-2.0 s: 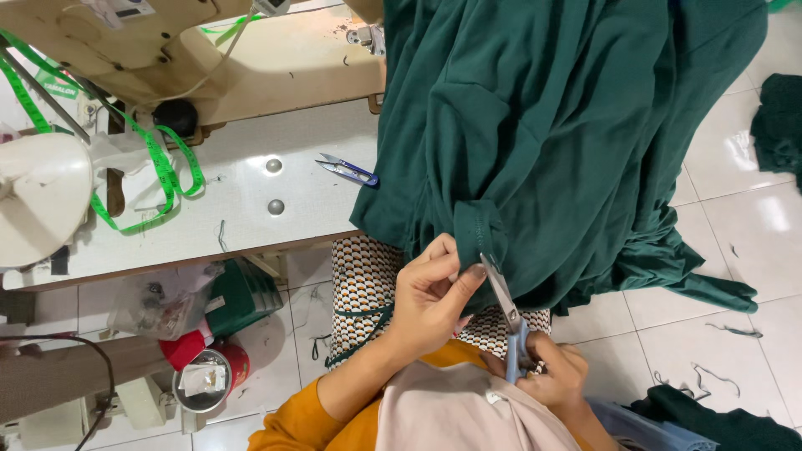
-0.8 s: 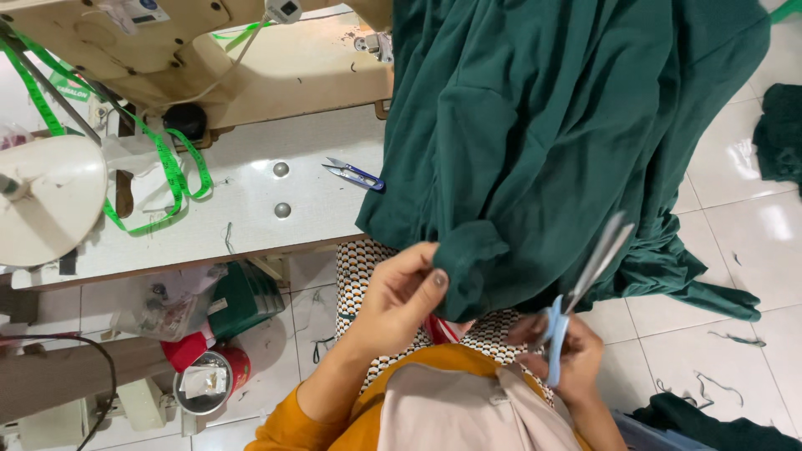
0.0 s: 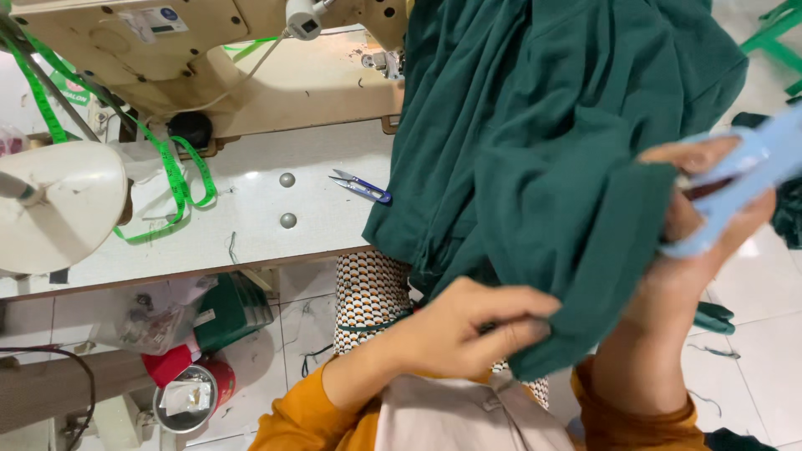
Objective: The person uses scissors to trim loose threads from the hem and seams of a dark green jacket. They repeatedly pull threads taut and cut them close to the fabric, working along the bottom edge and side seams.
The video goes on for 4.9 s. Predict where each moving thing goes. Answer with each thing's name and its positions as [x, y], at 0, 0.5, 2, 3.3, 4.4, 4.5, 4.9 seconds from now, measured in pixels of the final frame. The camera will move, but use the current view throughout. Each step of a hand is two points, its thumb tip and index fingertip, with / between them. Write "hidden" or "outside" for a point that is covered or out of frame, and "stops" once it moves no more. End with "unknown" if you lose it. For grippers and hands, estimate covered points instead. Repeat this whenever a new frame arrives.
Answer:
large scissors with light blue handles: [767, 153] [597, 49] [541, 327] [543, 325] [536, 320] [535, 321] [526, 321]
dark green embroidered jacket: [564, 163] [558, 169] [564, 148] [574, 155] stops
left hand: [539, 341]/[557, 325] [515, 294]/[518, 288] [461, 216]/[471, 176] [496, 246]/[466, 152] [497, 248]/[472, 156] [499, 246]/[472, 155] [483, 236]/[465, 218]
right hand: [599, 177]/[639, 175] [538, 123]/[564, 100] [526, 369]/[555, 354] [529, 364]/[562, 361] [525, 357]/[549, 361] [521, 357]/[547, 363] [515, 355]/[540, 359]

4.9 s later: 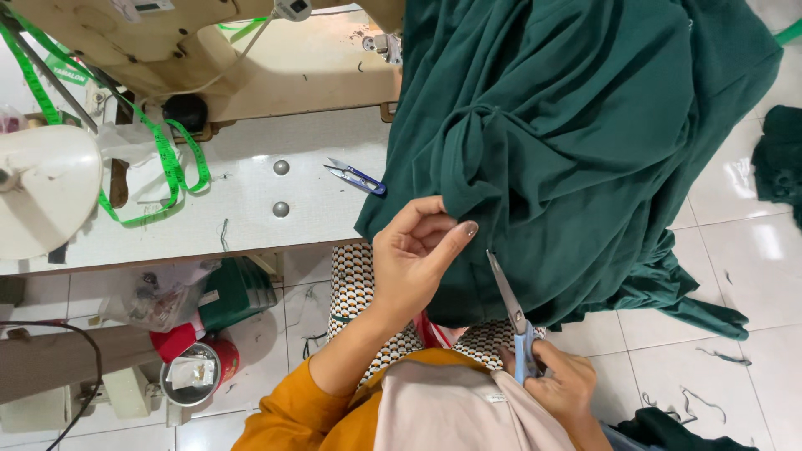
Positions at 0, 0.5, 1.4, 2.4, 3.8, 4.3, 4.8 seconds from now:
left hand: [470, 238]/[453, 218] [461, 234]/[442, 236] [475, 269]/[467, 198] [481, 276]/[473, 203] [468, 270]/[467, 234] [472, 279]/[462, 226] [476, 284]/[459, 223]
right hand: [506, 356]/[531, 362] [499, 362]/[526, 362] [492, 364]/[533, 369] [503, 359]/[542, 369] [497, 356]/[528, 373] [489, 361]/[529, 375] [486, 359]/[533, 379]

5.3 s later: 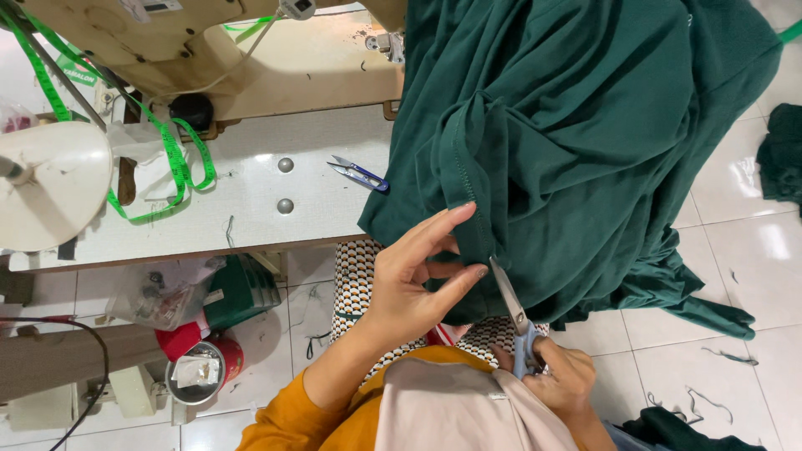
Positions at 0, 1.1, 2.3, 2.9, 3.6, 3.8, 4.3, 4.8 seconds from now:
left hand: [482, 278]/[469, 218] [479, 275]/[465, 213] [472, 273]/[474, 250] [478, 283]/[487, 268] [486, 280]/[489, 279] [486, 280]/[487, 279] [489, 280]/[464, 298] [489, 280]/[498, 272]
right hand: [497, 352]/[534, 371] [501, 363]/[534, 352] [501, 353]/[530, 369] [492, 360]/[527, 351] [496, 362]/[530, 369] [491, 362]/[529, 346] [499, 351]/[529, 369] [486, 356]/[527, 354]

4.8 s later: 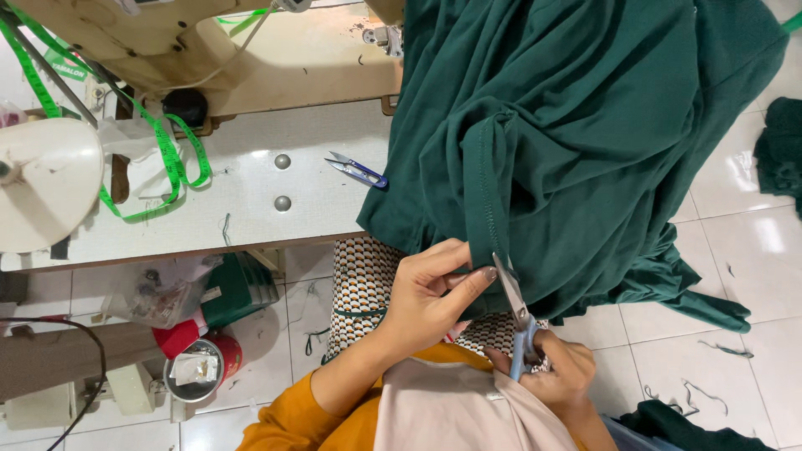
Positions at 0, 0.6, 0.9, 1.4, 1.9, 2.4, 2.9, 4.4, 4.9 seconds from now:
large scissors with light blue handles: [521, 316] [517, 317] [518, 313] [517, 312] [517, 306] stops
left hand: [491, 279]/[500, 271] [490, 268]/[497, 264] [494, 272]/[474, 291] [490, 262]/[498, 255] [499, 267]/[504, 269] [494, 255]/[505, 241] [499, 265]/[507, 260] [504, 258]/[512, 258] [505, 256]/[503, 269]
right hand: [487, 354]/[529, 352] [487, 355]/[527, 361] [482, 357]/[524, 349] [490, 343]/[524, 356] [480, 353]/[527, 357] [478, 349]/[528, 362] [476, 344]/[522, 349] [475, 349]/[519, 345] [480, 335]/[514, 341]

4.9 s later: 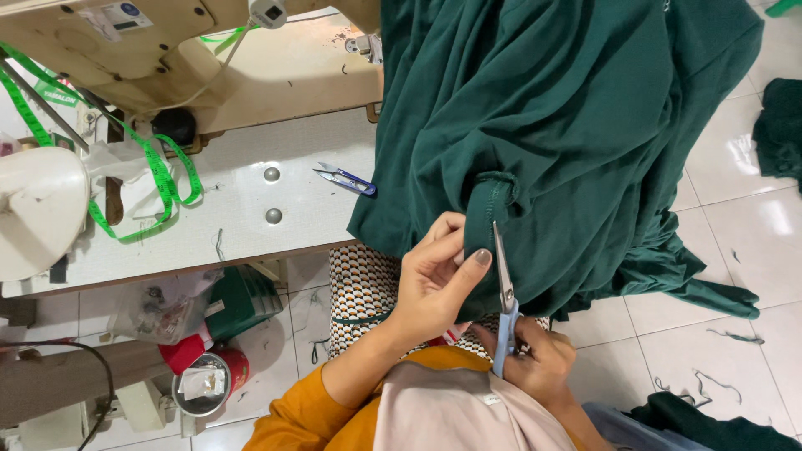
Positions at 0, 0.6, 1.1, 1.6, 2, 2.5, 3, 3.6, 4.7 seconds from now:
large scissors with light blue handles: [508, 301] [509, 306] [510, 302] [508, 305] [508, 305] [509, 306] [511, 301] [534, 332] [546, 210]
left hand: [488, 259]/[487, 272] [492, 266]/[483, 278] [486, 257]/[473, 283] [492, 258]/[471, 284] [494, 263]/[484, 281] [498, 265]/[499, 271] [496, 266]/[472, 287] [436, 238]/[450, 249] [475, 302]/[475, 292]
right hand: [476, 337]/[509, 342] [471, 352]/[515, 345] [477, 338]/[513, 347] [472, 350]/[512, 344] [471, 349]/[511, 344] [474, 346]/[507, 348] [477, 338]/[512, 346] [521, 408]/[533, 385] [482, 293]/[499, 285]

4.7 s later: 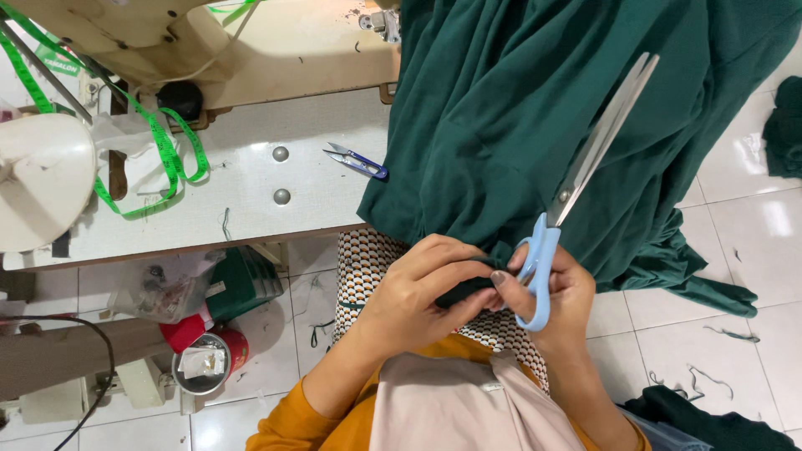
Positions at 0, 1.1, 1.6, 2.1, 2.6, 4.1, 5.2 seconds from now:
large scissors with light blue handles: [564, 200] [538, 214] [658, 259] [697, 238] outside [722, 211] [676, 166]
dark green embroidered jacket: [558, 144] [565, 139] [558, 142] [551, 127] [533, 139] [522, 143] [585, 127]
left hand: [492, 291]/[493, 281] [403, 250]/[421, 268] [249, 244]/[237, 258] [403, 226]/[413, 216] [325, 197]/[352, 160] [406, 74]/[438, 79] [555, 239]/[569, 183]
right hand: [494, 282]/[512, 275] [498, 305]/[504, 296] [588, 307]/[595, 304] [612, 262]/[633, 267] [719, 180]/[754, 194] [669, 222]/[682, 227] [563, 263]/[597, 257]

